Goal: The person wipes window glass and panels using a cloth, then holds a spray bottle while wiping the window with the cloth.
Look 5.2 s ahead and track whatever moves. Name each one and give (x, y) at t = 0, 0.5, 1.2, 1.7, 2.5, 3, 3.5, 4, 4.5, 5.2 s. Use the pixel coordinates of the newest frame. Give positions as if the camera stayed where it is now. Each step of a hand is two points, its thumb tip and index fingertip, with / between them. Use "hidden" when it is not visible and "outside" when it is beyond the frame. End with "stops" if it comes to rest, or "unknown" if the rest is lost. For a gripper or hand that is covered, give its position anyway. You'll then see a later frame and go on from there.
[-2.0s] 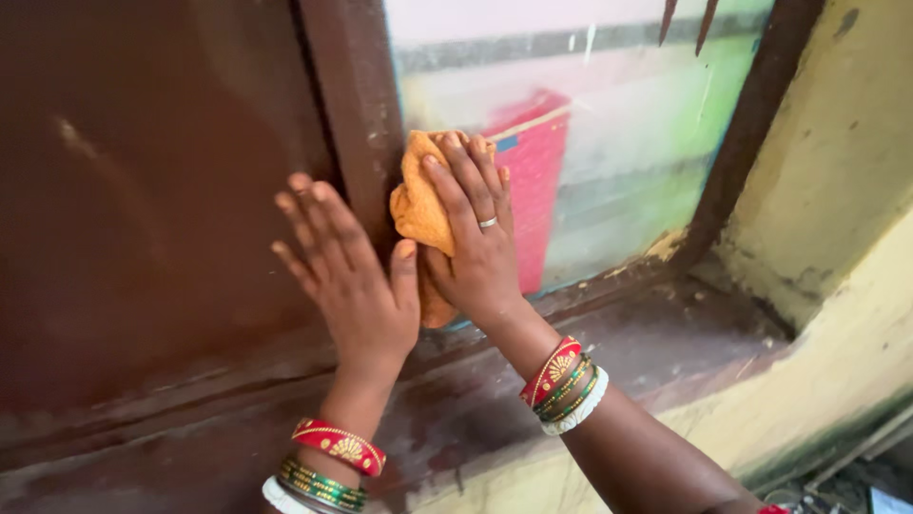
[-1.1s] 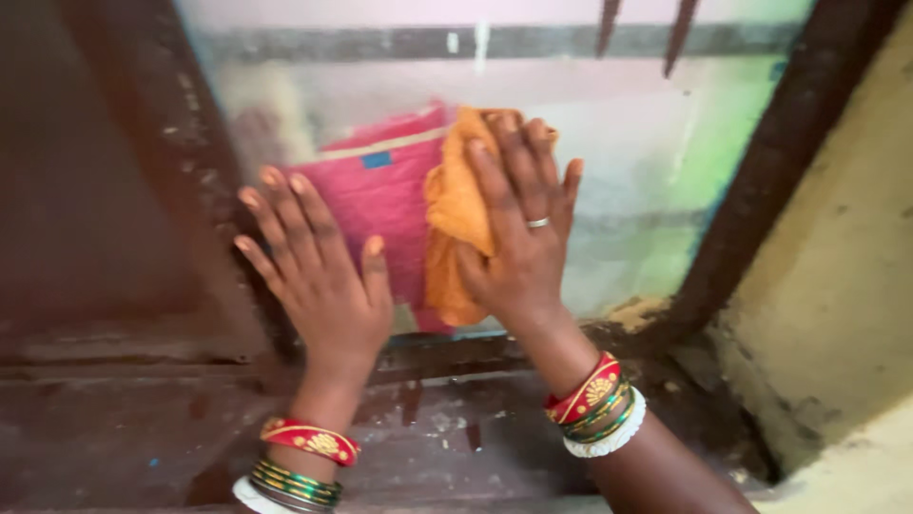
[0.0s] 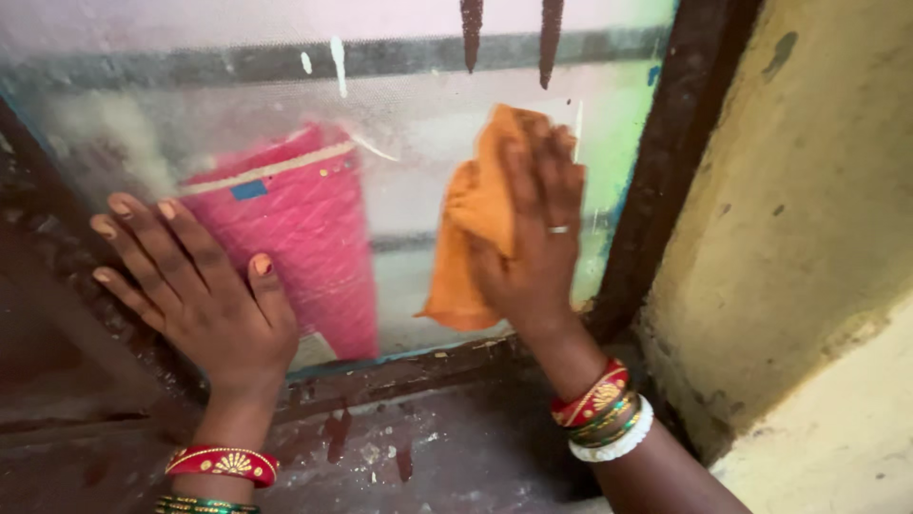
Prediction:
orange cloth: (491, 214) (384, 187) (565, 175) (391, 214) (240, 225) (450, 203) (320, 244) (502, 201) (408, 197) (331, 155)
left hand: (252, 250)/(163, 197) (276, 257)/(192, 197) (284, 262)/(202, 203) (293, 273)/(220, 208) (284, 281)/(234, 210) (273, 277)/(224, 205) (282, 275)/(228, 205) (290, 256)/(187, 170) (267, 251)/(179, 168) (273, 251)/(183, 171)
right hand: (469, 218)/(508, 144) (348, 205)/(383, 110) (547, 172)/(619, 90) (394, 254)/(371, 154) (241, 263)/(215, 153) (433, 191)/(477, 106) (342, 272)/(309, 181) (463, 204)/(514, 121) (397, 216)/(388, 112) (324, 199)/(314, 93)

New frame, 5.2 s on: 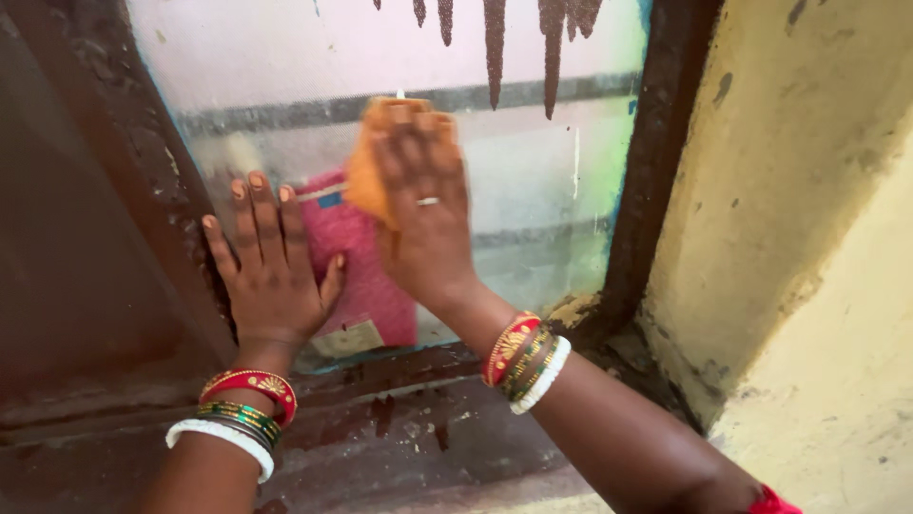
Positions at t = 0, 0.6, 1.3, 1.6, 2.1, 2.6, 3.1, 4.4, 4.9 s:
orange cloth: (392, 171) (562, 183) (423, 199) (566, 206) (388, 212) (559, 209) (360, 206) (324, 215) (285, 240)
left hand: (340, 248)/(283, 188) (340, 247)/(280, 185) (340, 250)/(281, 188) (342, 249)/(284, 186) (328, 246)/(282, 188) (331, 245)/(283, 187) (321, 248)/(283, 189) (250, 259)/(211, 191) (215, 263)/(150, 194)
right hand: (384, 204)/(386, 129) (550, 184)/(581, 114) (422, 221)/(407, 151) (540, 208)/(574, 140) (357, 247)/(357, 185) (533, 201)/(564, 145) (334, 240)/(326, 174) (290, 223)/(295, 167) (271, 259)/(248, 196)

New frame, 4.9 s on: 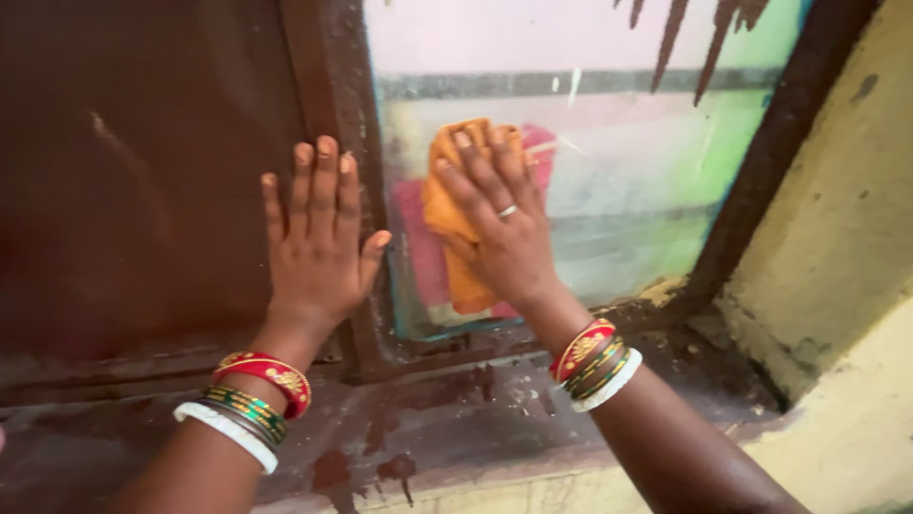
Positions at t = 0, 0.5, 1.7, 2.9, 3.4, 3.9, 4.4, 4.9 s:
orange cloth: (462, 208) (585, 198) (528, 169) (537, 211) (718, 208) (530, 240) (689, 266) (516, 279)
left hand: (388, 229)/(345, 157) (432, 233)/(365, 156) (500, 205)/(429, 136) (490, 199)/(440, 137) (486, 212)/(431, 155) (474, 220)/(435, 163) (475, 296)/(440, 254) (466, 297)/(435, 253)
right hand: (437, 228)/(444, 164) (542, 195)/(590, 141) (515, 206)/(533, 135) (518, 234)/(525, 178) (688, 197)/(742, 145) (511, 278)/(518, 222) (655, 268)/(695, 217) (509, 316)/(521, 253)

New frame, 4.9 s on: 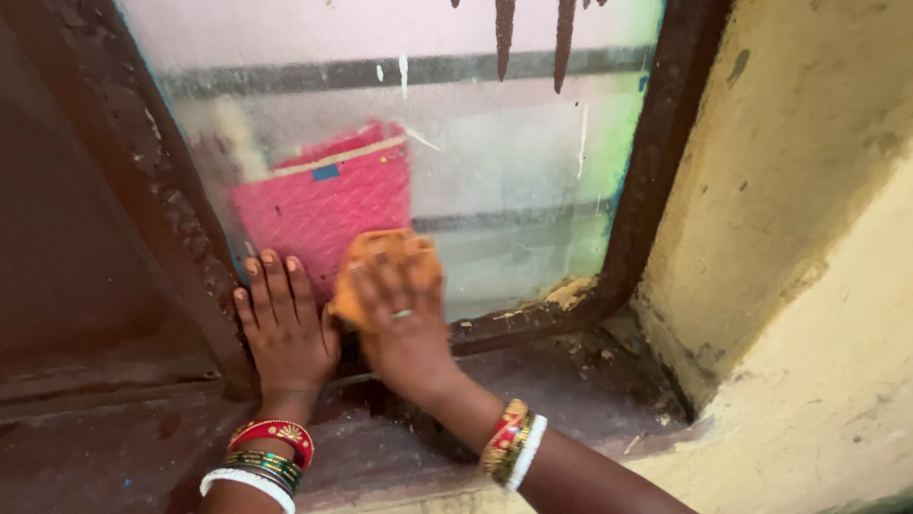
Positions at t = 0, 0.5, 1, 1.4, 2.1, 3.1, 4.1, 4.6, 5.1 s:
orange cloth: (378, 283) (526, 231) (404, 137) (471, 147) outside outside outside outside outside
left hand: (332, 302)/(291, 258) (336, 265)/(293, 207) (307, 179)/(265, 108) (297, 174)/(245, 105) outside outside outside outside outside
right hand: (377, 320)/(376, 256) (512, 231)/(542, 168) (362, 170)/(380, 87) (444, 160)/(452, 84) outside outside outside outside outside

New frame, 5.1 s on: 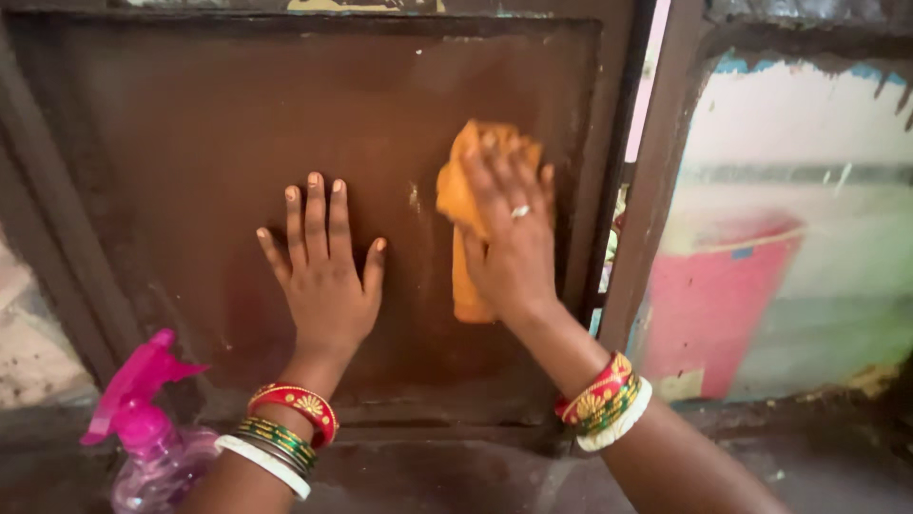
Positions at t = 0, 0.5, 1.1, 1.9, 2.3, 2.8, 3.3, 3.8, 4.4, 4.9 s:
orange cloth: (478, 211) (414, 284) (429, 295) (431, 288) (424, 335) (409, 288) (432, 271) (402, 348) (465, 252) (414, 245)
left hand: (381, 244)/(336, 186) (351, 259)/(305, 204) (348, 261)/(295, 207) (366, 280)/(321, 231) (358, 285)/(313, 235) (348, 297)/(311, 248) (339, 302)/(305, 250) (347, 301)/(305, 250) (353, 302)/(303, 252) (337, 304)/(297, 252)
right hand: (461, 219)/(471, 149) (402, 312)/(395, 247) (417, 315)/(423, 254) (419, 305)/(417, 243) (421, 349)/(415, 289) (395, 296)/(410, 241) (423, 283)/(430, 217) (396, 371)/(393, 309) (443, 268)/(457, 204) (404, 251)/(417, 188)

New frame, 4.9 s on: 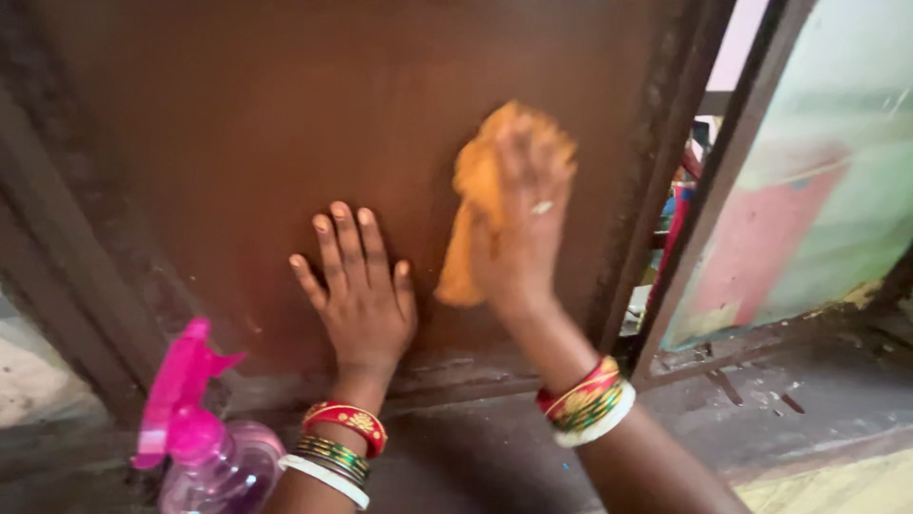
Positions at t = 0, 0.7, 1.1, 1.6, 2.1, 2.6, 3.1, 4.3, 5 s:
orange cloth: (496, 194) (464, 295) (521, 226) (521, 287) (510, 313) (522, 209) (480, 226) (470, 207) (536, 196)
left hand: (402, 262)/(358, 212) (393, 267)/(357, 218) (405, 272)/(354, 220) (413, 266)/(364, 217) (409, 267)/(353, 225) (409, 272)/(357, 231) (396, 249)/(345, 199) (383, 218)/(332, 166) (394, 232)/(340, 185)
right hand: (478, 201)/(507, 134) (459, 304)/(464, 249) (499, 230)/(514, 181) (510, 297)/(525, 240) (490, 343)/(495, 291) (490, 229)/(511, 161) (468, 243)/(468, 171) (448, 231)/(457, 159) (518, 207)/(536, 136)

